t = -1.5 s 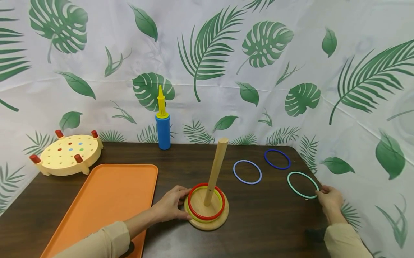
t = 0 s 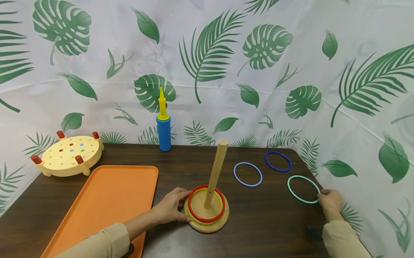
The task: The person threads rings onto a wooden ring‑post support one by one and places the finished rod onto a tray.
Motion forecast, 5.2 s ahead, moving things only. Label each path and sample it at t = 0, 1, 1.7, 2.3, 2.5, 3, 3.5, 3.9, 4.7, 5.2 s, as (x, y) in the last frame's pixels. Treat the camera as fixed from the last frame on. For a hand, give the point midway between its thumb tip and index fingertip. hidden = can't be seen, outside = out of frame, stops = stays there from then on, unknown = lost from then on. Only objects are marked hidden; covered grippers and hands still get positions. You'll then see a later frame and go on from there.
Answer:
mint green ring: hidden (290, 171) (264, 150) (236, 148) (229, 150) (215, 172) (208, 195) (208, 199) stops

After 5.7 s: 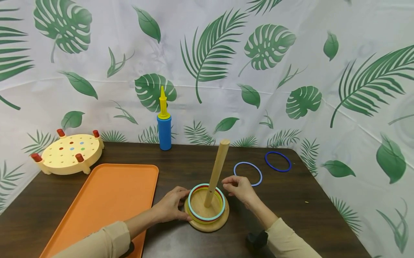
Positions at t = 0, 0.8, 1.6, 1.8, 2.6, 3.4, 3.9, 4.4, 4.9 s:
light blue ring: (248, 174) (248, 174) (248, 174) (249, 174) (249, 175) (252, 175) (254, 175) (253, 161) (253, 152)
right hand: (225, 184) (259, 170) (264, 173) (263, 173) (265, 175) (267, 175) (269, 174) (266, 160) (265, 149)

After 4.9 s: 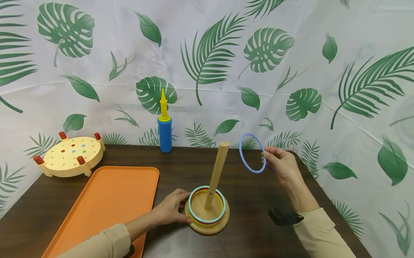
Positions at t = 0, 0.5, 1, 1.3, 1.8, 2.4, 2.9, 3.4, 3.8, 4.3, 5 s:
light blue ring: (252, 153) (243, 149) (225, 157) (216, 172) (210, 194) (207, 202) stops
right hand: (264, 151) (255, 144) (238, 148) (230, 162) (223, 181) (219, 186) (219, 187) (219, 188) (218, 188) (219, 189) (244, 176)

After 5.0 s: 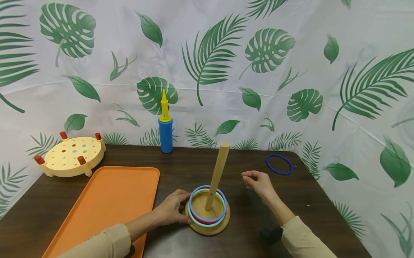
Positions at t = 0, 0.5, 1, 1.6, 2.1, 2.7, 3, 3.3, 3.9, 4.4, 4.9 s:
right hand: (245, 176) (271, 170) (291, 171) (297, 172) (295, 171) (294, 170) (294, 171) (295, 171) (297, 172) (297, 173) (293, 168)

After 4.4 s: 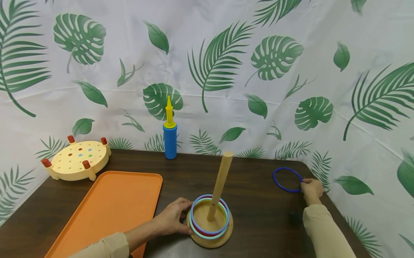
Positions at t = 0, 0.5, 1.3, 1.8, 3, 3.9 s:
dark blue ring: (289, 180) (286, 174) (275, 151) (258, 146) (220, 178) (210, 212)
right hand: (306, 183) (301, 178) (287, 152) (269, 144) (232, 167) (223, 195)

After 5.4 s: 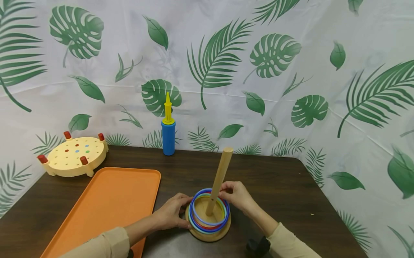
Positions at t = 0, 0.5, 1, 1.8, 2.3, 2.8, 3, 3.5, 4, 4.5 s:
mint green ring: (207, 213) (207, 213) (207, 213) (207, 213) (207, 212) (210, 210) (212, 209) (215, 205) (218, 200) hidden
light blue ring: (210, 207) (210, 207) (210, 207) (210, 207) (210, 207) (212, 205) (215, 204) (218, 199) (220, 195) hidden
dark blue ring: (210, 209) (210, 209) (210, 210) (210, 210) (209, 210) (212, 208) (215, 207) (218, 203) (220, 198) hidden
wooden ring post with round base: (214, 198) (214, 198) (214, 198) (214, 198) (214, 197) (218, 194) (220, 193) (223, 189) (227, 184) hidden
orange tray: (109, 216) (109, 216) (109, 216) (109, 216) (109, 216) (109, 216) (113, 216) (124, 216) (172, 212) hidden
left hand: (196, 211) (196, 212) (196, 212) (168, 192) (112, 183) unknown
right hand: (220, 194) (220, 195) (223, 191) (215, 196) (215, 196) (218, 194) (221, 191) (224, 186) (227, 181) unknown

